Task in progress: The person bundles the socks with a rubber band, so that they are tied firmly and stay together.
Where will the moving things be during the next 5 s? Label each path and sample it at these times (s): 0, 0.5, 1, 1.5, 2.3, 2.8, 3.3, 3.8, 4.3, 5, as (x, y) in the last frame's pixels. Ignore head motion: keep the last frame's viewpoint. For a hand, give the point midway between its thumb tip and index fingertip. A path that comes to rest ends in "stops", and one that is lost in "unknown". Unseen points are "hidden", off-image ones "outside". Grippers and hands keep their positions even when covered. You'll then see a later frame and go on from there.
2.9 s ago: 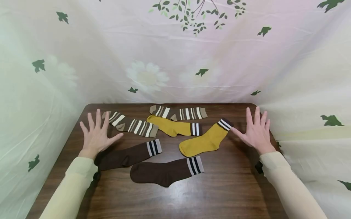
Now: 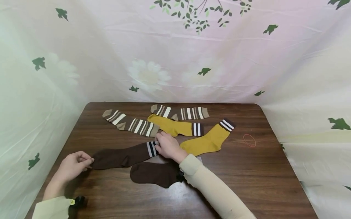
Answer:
dark brown sock with striped gray cuff: (127, 157) (126, 157) (128, 154) (135, 149) (150, 151) (158, 151) (166, 154) (176, 159) (177, 159) (173, 161)
left hand: (92, 163) (93, 157) (93, 154) (99, 149) (116, 153) (125, 152) (131, 157) (135, 161) (144, 157) (138, 160)
right hand: (158, 146) (156, 141) (159, 137) (167, 133) (182, 133) (191, 133) (200, 137) (207, 144) (208, 146) (209, 147)

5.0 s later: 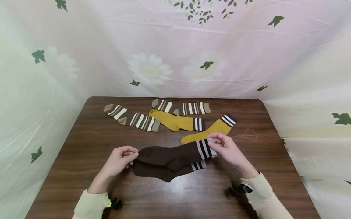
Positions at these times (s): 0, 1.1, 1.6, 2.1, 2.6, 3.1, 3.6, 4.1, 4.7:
dark brown sock with striped gray cuff: (174, 156) (169, 165) stops
left hand: (140, 155) (133, 164) (132, 166) (134, 164) (134, 164) (133, 162) (135, 158) (159, 149) (180, 150)
right hand: (211, 142) (204, 155) (205, 155) (204, 156) (204, 156) (202, 157) (204, 154) (216, 139) (230, 122)

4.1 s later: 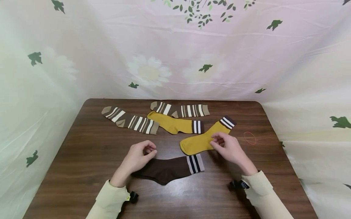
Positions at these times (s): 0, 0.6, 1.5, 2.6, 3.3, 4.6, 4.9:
mustard yellow sock with striped cuff: (208, 138) (210, 139) (211, 139) (211, 139) (208, 137) (192, 138) (186, 141)
left hand: (157, 152) (179, 153) (187, 146) (188, 146) (183, 139) (160, 135) (153, 138)
right hand: (215, 141) (229, 124) (231, 120) (231, 123) (236, 117) (227, 121) (222, 124)

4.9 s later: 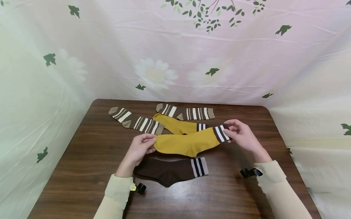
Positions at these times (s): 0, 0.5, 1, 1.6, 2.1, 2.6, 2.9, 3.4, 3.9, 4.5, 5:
mustard yellow sock with striped cuff: (191, 144) (182, 150) (174, 155) (167, 166) (166, 169) (167, 169) stops
left hand: (158, 139) (148, 142) (140, 146) (134, 154) (133, 158) (134, 161) (135, 162) (135, 164) (135, 163) (141, 145) (152, 131)
right hand: (228, 128) (221, 135) (213, 143) (206, 154) (205, 158) (205, 160) (206, 161) (207, 162) (208, 160) (213, 146) (212, 137)

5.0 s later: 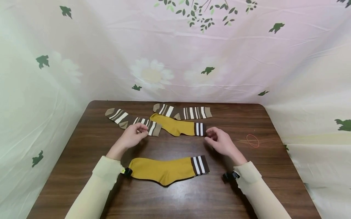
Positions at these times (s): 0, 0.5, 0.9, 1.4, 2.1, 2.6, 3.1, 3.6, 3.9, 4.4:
mustard yellow sock with striped cuff: (178, 127) (178, 127) (178, 127) (178, 127) (178, 127) (178, 128) (178, 127) (180, 124) (182, 128) (182, 136)
left hand: (149, 132) (153, 120) (153, 116) (155, 117) (157, 119) (156, 119) (154, 116) (154, 114) (154, 118) (151, 130)
right hand: (210, 136) (209, 129) (208, 127) (206, 126) (206, 129) (206, 129) (207, 124) (212, 118) (214, 120) (216, 127)

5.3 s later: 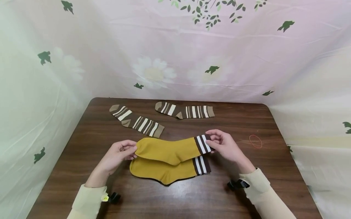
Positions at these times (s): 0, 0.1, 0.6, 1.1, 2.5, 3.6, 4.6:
mustard yellow sock with striped cuff: (174, 151) (173, 153) (167, 161) (168, 169) stops
left hand: (139, 149) (138, 151) (131, 160) (132, 167) (134, 166) (125, 144) (114, 116)
right hand: (209, 139) (208, 140) (203, 149) (204, 157) (205, 164) (196, 146) (177, 131)

